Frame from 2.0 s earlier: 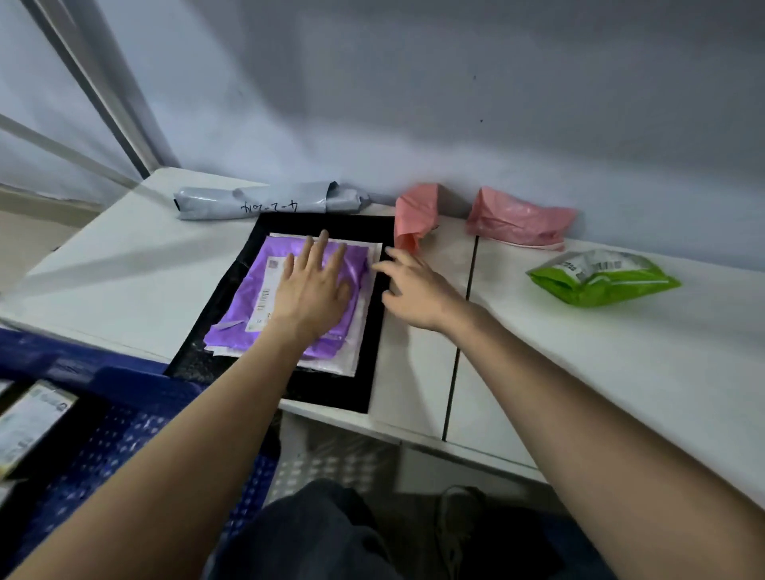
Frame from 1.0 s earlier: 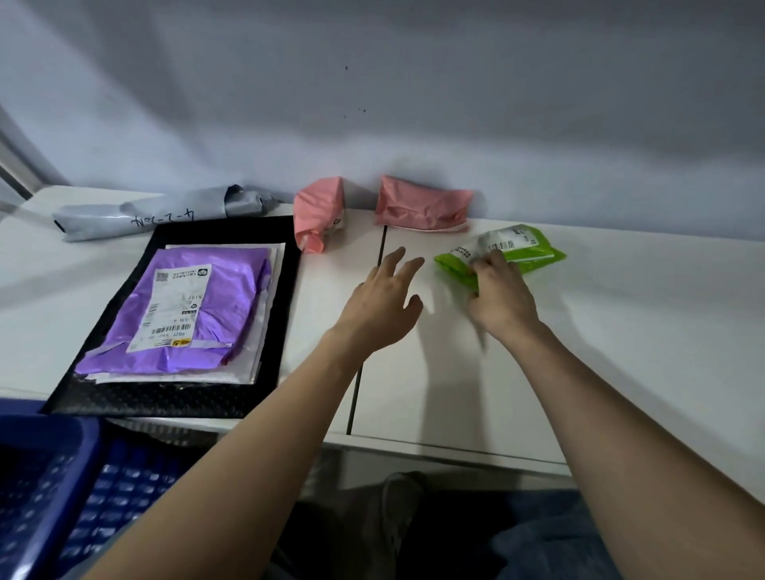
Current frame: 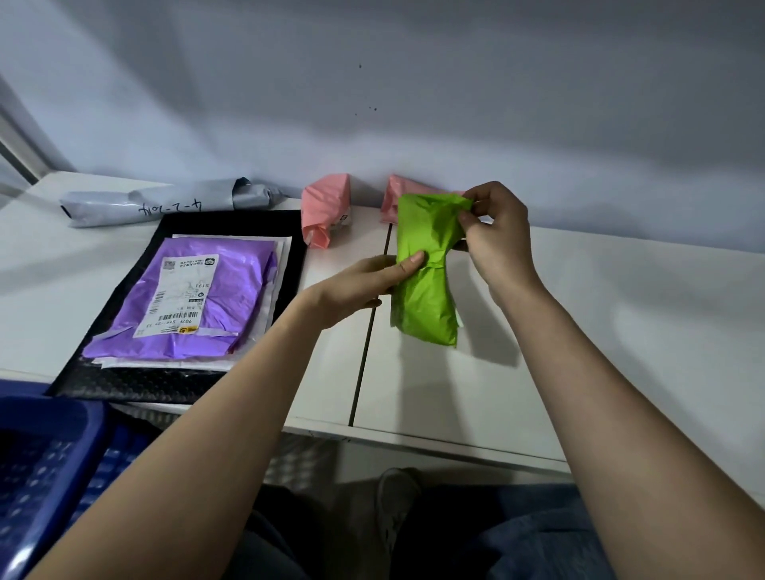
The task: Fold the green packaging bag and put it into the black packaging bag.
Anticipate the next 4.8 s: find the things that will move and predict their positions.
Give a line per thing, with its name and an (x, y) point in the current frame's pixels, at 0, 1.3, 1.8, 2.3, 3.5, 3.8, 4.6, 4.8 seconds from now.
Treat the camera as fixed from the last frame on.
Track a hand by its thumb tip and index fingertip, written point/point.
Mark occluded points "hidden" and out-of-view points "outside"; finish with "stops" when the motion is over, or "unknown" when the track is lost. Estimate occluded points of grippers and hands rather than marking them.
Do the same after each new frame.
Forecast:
green packaging bag: (427, 265) (426, 309) (399, 323) (397, 326) (396, 326) (395, 326) (395, 344) (382, 354)
left hand: (425, 257)/(421, 269) (411, 347)/(404, 297) (373, 279)/(368, 261) (388, 304)/(378, 273) (386, 306)/(375, 275) (386, 307)/(375, 277) (342, 306)/(320, 315) (350, 324)/(317, 344)
right hand: (462, 218)/(455, 203) (446, 302)/(443, 260) (414, 282)/(412, 264) (397, 305)/(400, 277) (398, 310)/(405, 278) (398, 310)/(403, 279) (391, 325)/(412, 291) (377, 330)/(394, 320)

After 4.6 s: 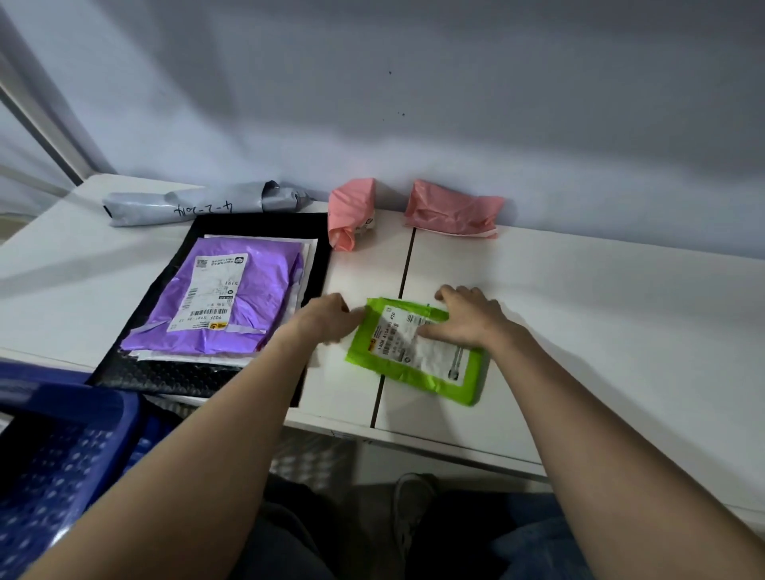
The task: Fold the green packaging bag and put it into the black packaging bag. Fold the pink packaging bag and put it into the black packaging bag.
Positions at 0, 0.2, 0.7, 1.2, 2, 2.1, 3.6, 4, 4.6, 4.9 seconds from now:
green packaging bag: (417, 348) (404, 358) (358, 270) (218, 267) (213, 279) (216, 278) (212, 292) stops
pink packaging bag: (350, 212) (350, 212) (350, 212) (350, 212) (350, 212) (350, 212) (360, 210) (377, 218) (387, 290) (411, 261)
left hand: (366, 309)/(344, 318) (374, 326)/(340, 345) (317, 229)/(303, 250) (193, 255)/(185, 230) (242, 285)/(235, 258) (242, 285)/(236, 259) (345, 207)/(355, 198) (324, 219)/(350, 203) (359, 216)/(370, 209) (343, 192)/(367, 211)
right hand: (415, 329)/(435, 296) (401, 334)/(417, 324) (392, 268)/(383, 238) (252, 292)/(266, 248) (241, 327)/(249, 278) (241, 328)/(249, 278) (402, 253)/(397, 228) (435, 204)/(436, 210) (396, 246)/(388, 261) (432, 222)/(425, 238)

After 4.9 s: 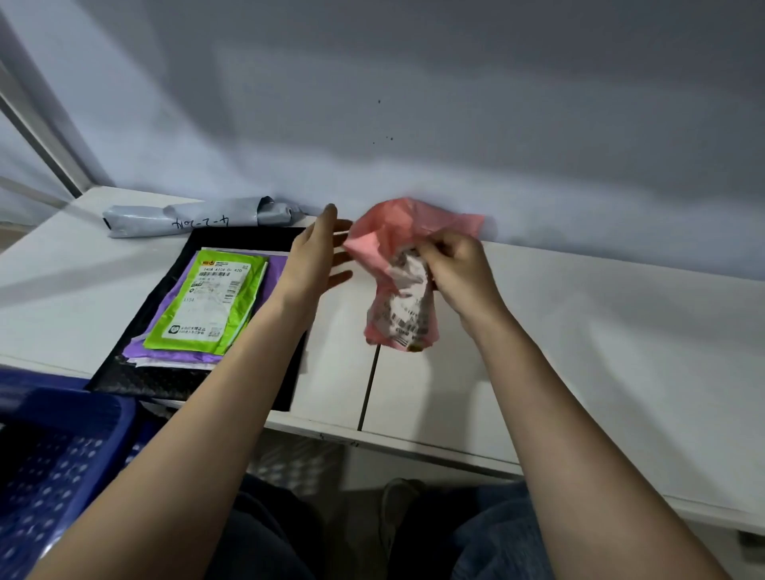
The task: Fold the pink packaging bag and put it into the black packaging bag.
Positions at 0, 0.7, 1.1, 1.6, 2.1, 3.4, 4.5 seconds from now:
pink packaging bag: (396, 274) (404, 266) (404, 258) (375, 305) (383, 332) (381, 352) (381, 361)
left hand: (334, 211)/(356, 228) (398, 254)/(395, 261) (355, 234)/(360, 249) (348, 244)/(359, 245) (352, 293)/(347, 277) (376, 341)/(364, 306) (375, 336)/(364, 309)
right hand: (414, 239)/(408, 253) (432, 220)/(436, 240) (450, 211)/(451, 226) (421, 231)/(428, 226) (417, 296)/(423, 307) (386, 337)/(396, 306) (385, 338)/(392, 302)

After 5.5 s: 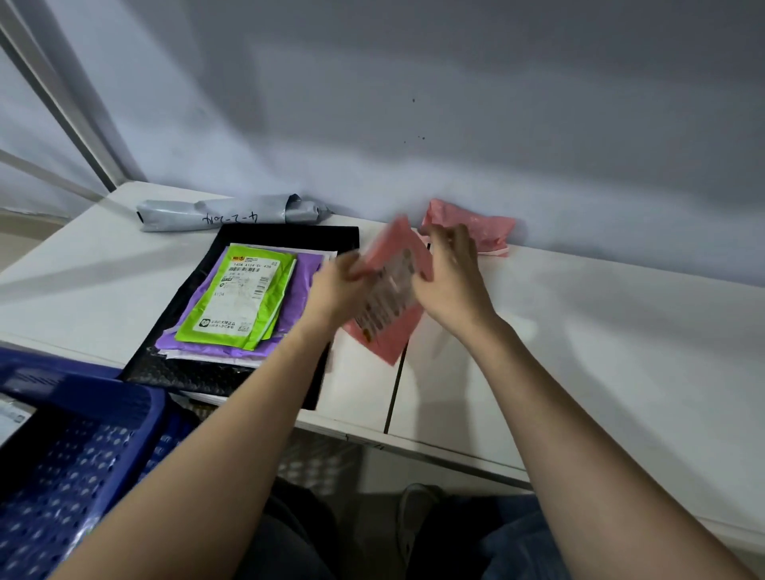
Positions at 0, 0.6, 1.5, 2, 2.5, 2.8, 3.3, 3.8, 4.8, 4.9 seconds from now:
pink packaging bag: (387, 291) (233, 276) (244, 281) (236, 293) stops
pink packaging bag: (473, 227) (473, 227) (473, 227) (473, 227) (473, 227) (473, 227) (465, 228) (456, 241) (426, 303) (428, 308)
left hand: (375, 274)/(370, 281) (198, 267)/(168, 258) (272, 299)/(274, 268) (314, 266)/(309, 225) (441, 256)/(421, 222) (445, 262)/(423, 232) (452, 247)/(434, 225) (430, 262)/(428, 234) (403, 251)/(388, 253) (410, 253)/(395, 255)
right hand: (418, 271)/(420, 230) (275, 285)/(275, 271) (274, 323)/(282, 288) (348, 286)/(351, 242) (470, 280)/(489, 242) (463, 265)/(486, 230) (468, 247)/(500, 223) (469, 265)/(490, 236) (452, 294)/(454, 298) (448, 286)/(445, 295)

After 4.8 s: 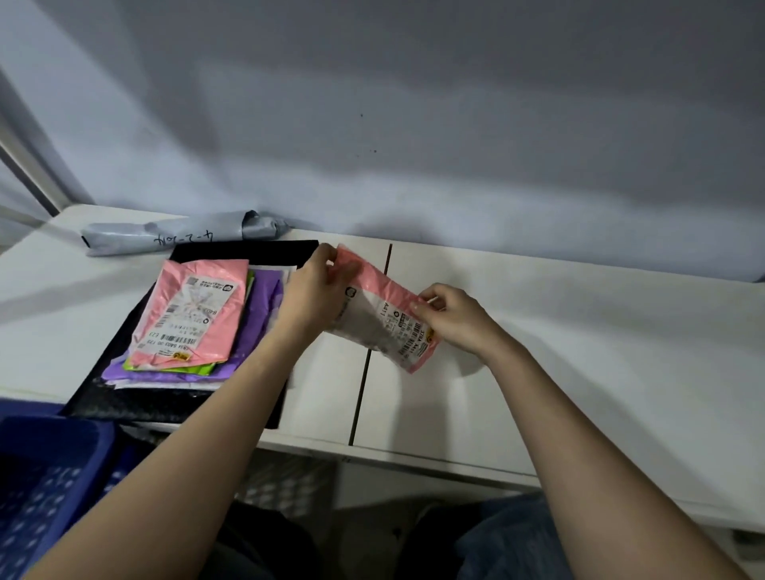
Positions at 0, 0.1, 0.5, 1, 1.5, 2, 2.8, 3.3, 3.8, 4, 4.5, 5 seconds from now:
pink packaging bag: (382, 311) (384, 316) (385, 341) (385, 354) (386, 354) (386, 352) (385, 352) (384, 352) (384, 352) (385, 352) (385, 350) (375, 356)
left hand: (355, 260)/(342, 264) (363, 263)/(349, 265) (356, 289)/(337, 294) (355, 318)/(337, 291) (383, 334)/(373, 313) (381, 340)/(374, 311) (378, 338)/(369, 309) (380, 342)/(368, 311) (376, 337)/(366, 307) (378, 336)/(367, 308) (378, 337)/(366, 308) (347, 329)/(337, 313)
right hand: (406, 300)/(410, 303) (401, 292)/(401, 301) (387, 309)/(389, 316) (415, 323)/(417, 302) (394, 325)/(401, 308) (390, 340)/(403, 313) (392, 340)/(408, 311) (391, 340)/(407, 311) (390, 339)/(407, 310) (391, 340)/(408, 310) (390, 339)/(407, 310) (392, 338)/(405, 322)

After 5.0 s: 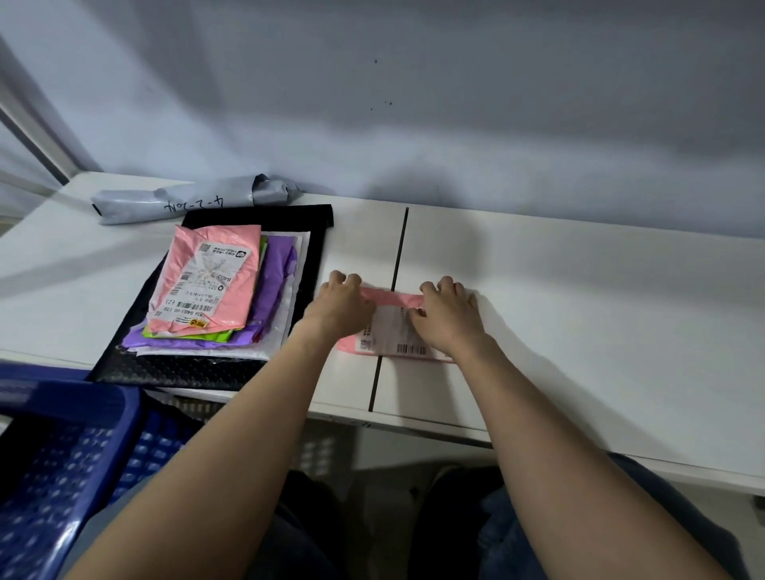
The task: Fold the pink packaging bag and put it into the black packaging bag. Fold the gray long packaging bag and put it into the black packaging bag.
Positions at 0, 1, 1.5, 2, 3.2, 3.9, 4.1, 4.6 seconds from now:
pink packaging bag: (393, 324) (370, 263) (218, 246) (203, 265) (217, 266) (209, 282) stops
left hand: (364, 297)/(354, 281) (371, 270)/(351, 248) (210, 247)/(196, 219) (208, 280)/(218, 245) (227, 279)/(227, 250) (222, 210)/(226, 196) (231, 203)/(239, 195) (255, 215)/(261, 198)
right hand: (411, 306)/(424, 290) (381, 258)/(400, 259) (247, 281)/(246, 240) (220, 297)/(225, 259) (227, 300)/(233, 261) (296, 223)/(301, 210) (293, 215)/(294, 197) (284, 222)/(284, 212)

